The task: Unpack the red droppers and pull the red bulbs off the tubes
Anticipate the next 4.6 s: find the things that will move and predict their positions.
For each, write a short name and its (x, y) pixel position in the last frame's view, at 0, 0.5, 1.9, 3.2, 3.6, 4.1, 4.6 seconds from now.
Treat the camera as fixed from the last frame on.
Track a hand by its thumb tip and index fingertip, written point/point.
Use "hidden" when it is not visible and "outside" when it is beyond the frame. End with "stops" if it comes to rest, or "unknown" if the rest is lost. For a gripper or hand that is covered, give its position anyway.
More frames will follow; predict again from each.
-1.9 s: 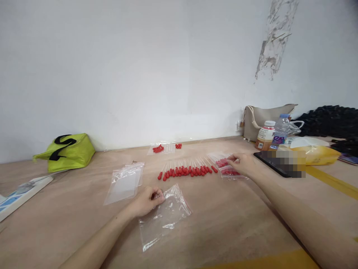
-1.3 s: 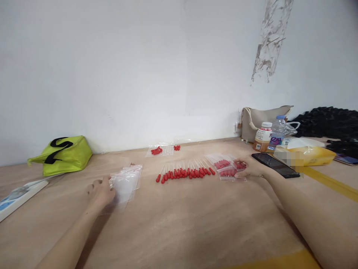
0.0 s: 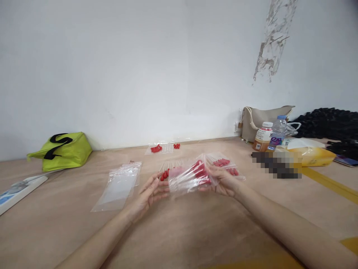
clear zip bag for droppers: (190, 178) (174, 207) (173, 211) (172, 211) (172, 209) (176, 203) (177, 204)
left hand: (159, 180)/(163, 173) (166, 199)/(167, 187) (190, 193)/(187, 197) (185, 192)/(181, 197) (184, 190)/(187, 191) (167, 220)/(174, 197) (169, 220)/(179, 203)
right hand: (205, 171)/(200, 170) (193, 199)/(193, 189) (194, 200)/(195, 188) (193, 194)/(195, 200) (199, 205)/(190, 201) (184, 200)/(182, 194) (192, 202)/(190, 202)

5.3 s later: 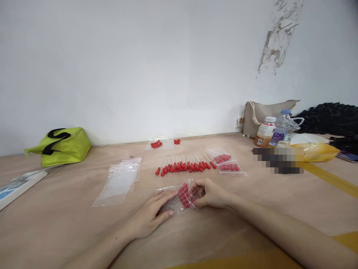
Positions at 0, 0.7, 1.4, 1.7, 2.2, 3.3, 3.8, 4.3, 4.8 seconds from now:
bunch of red-bulb droppers: (184, 204) (189, 205) (211, 171) (217, 152) (205, 162) hidden hidden hidden hidden
bunch of red-bulb droppers: (180, 194) (182, 195) (179, 193) (179, 193) (179, 193) (181, 197) (182, 201) (192, 193) (198, 187)
right hand: (195, 209)/(191, 196) (199, 208)/(194, 199) (216, 165)/(215, 162) (221, 153)/(218, 151) (211, 165)/(203, 163) (188, 206)/(190, 194) (190, 213)/(187, 198) (198, 200)/(192, 194) (202, 191)/(197, 186)

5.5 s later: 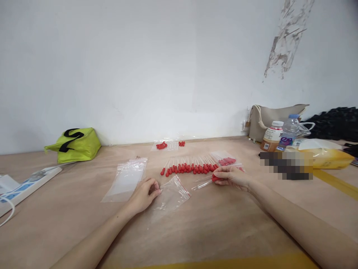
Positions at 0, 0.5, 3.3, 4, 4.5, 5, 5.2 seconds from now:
clear zip bag for droppers: (169, 199) (144, 182) (124, 182) stops
clear zip bag for droppers: (224, 159) (224, 159) (190, 177) (192, 211) (191, 200) (191, 197) (191, 195)
bunch of red-bulb droppers: (210, 181) (204, 151) hidden hidden hidden hidden hidden
left hand: (160, 190)/(158, 191) (145, 181)/(145, 179) (168, 173)/(167, 167) (176, 207)/(180, 193) (179, 201)/(178, 191) (183, 194)/(175, 177) (181, 192)/(172, 182)
right hand: (214, 173)/(215, 173) (203, 152)/(203, 150) (201, 161)/(203, 167) (201, 210)/(204, 203) (194, 214)/(190, 196) (191, 210)/(187, 186) (190, 206)/(188, 187)

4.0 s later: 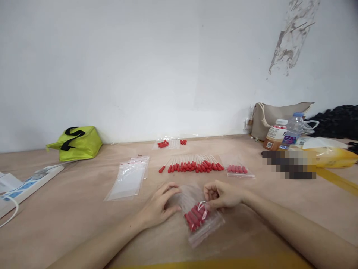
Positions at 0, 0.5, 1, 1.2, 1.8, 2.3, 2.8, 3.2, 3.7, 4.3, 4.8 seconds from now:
clear zip bag for droppers: (197, 211) (195, 200) (195, 195) (194, 193) (198, 200) (201, 206) (200, 207) (201, 209) (204, 214) (200, 213) (197, 210)
left hand: (180, 206)/(184, 192) (182, 200)/(181, 190) (187, 193)/(178, 176) (184, 190)/(175, 180) (187, 195)/(185, 188) (188, 200)/(186, 192) (185, 197)/(186, 190) (186, 199)/(186, 194) (187, 201)/(186, 198) (185, 197)/(183, 188) (181, 194)/(179, 186)
right hand: (205, 209)/(208, 202) (197, 213)/(193, 195) (194, 209)/(190, 185) (193, 205)/(191, 186) (194, 191)/(183, 190) (185, 192)/(186, 195) (184, 191)/(183, 186) (184, 193)/(183, 195) (190, 197)/(187, 196) (184, 191)/(183, 195) (184, 192)/(183, 196)

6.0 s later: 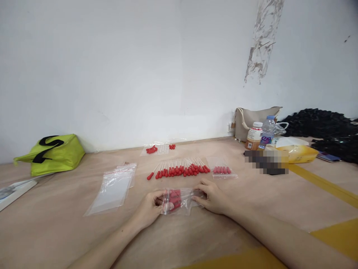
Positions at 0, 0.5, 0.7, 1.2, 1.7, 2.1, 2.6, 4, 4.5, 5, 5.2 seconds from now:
bunch of red-bulb droppers: (177, 197) (177, 197) (177, 197) (170, 196) (141, 190) (148, 166) (163, 170) hidden hidden hidden hidden
bunch of red-bulb droppers: hidden hidden hidden hidden (174, 195) (174, 195) (174, 195) (172, 195) (169, 194) (164, 196) (164, 197)
left hand: (175, 206)/(177, 194) (174, 200)/(174, 197) (173, 199)/(176, 197) (169, 201)/(171, 194) (135, 192)/(135, 187) (149, 170)/(149, 164) (168, 176)/(169, 170) (172, 197)/(170, 199) (166, 193)/(167, 192) (159, 195)/(159, 196) (162, 202)/(162, 199)
right hand: (195, 197)/(194, 193) (194, 198)/(194, 194) (194, 198)/(194, 194) (194, 198)/(194, 194) (194, 197)/(193, 192) (195, 197)/(194, 194) (195, 198)/(194, 194) (193, 196)/(186, 190) stops

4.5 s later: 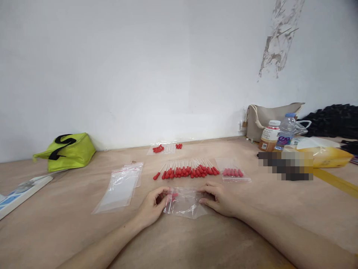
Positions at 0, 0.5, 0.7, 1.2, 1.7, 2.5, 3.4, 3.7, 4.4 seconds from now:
clear zip bag for droppers: (185, 203) (184, 204) (185, 204) (185, 204) (185, 203) (185, 203) (183, 210) (157, 212) (118, 197)
bunch of red-bulb droppers: (176, 197) (170, 198) (171, 199) (134, 175) (159, 168) (160, 174) hidden hidden hidden
left hand: (172, 196)/(174, 194) (165, 197)/(165, 198) (169, 205)/(168, 201) (130, 174)/(129, 170) (159, 172)/(163, 171) (165, 182)/(159, 170) (172, 205)/(171, 191) (144, 197)/(149, 187) (126, 180)/(132, 175)
right hand: (202, 201)/(197, 193) (201, 201)/(197, 193) (201, 201)/(197, 193) (202, 201)/(197, 194) (202, 201)/(197, 194) (202, 201)/(197, 194) (204, 219)/(190, 206) (215, 180)/(211, 178) unknown

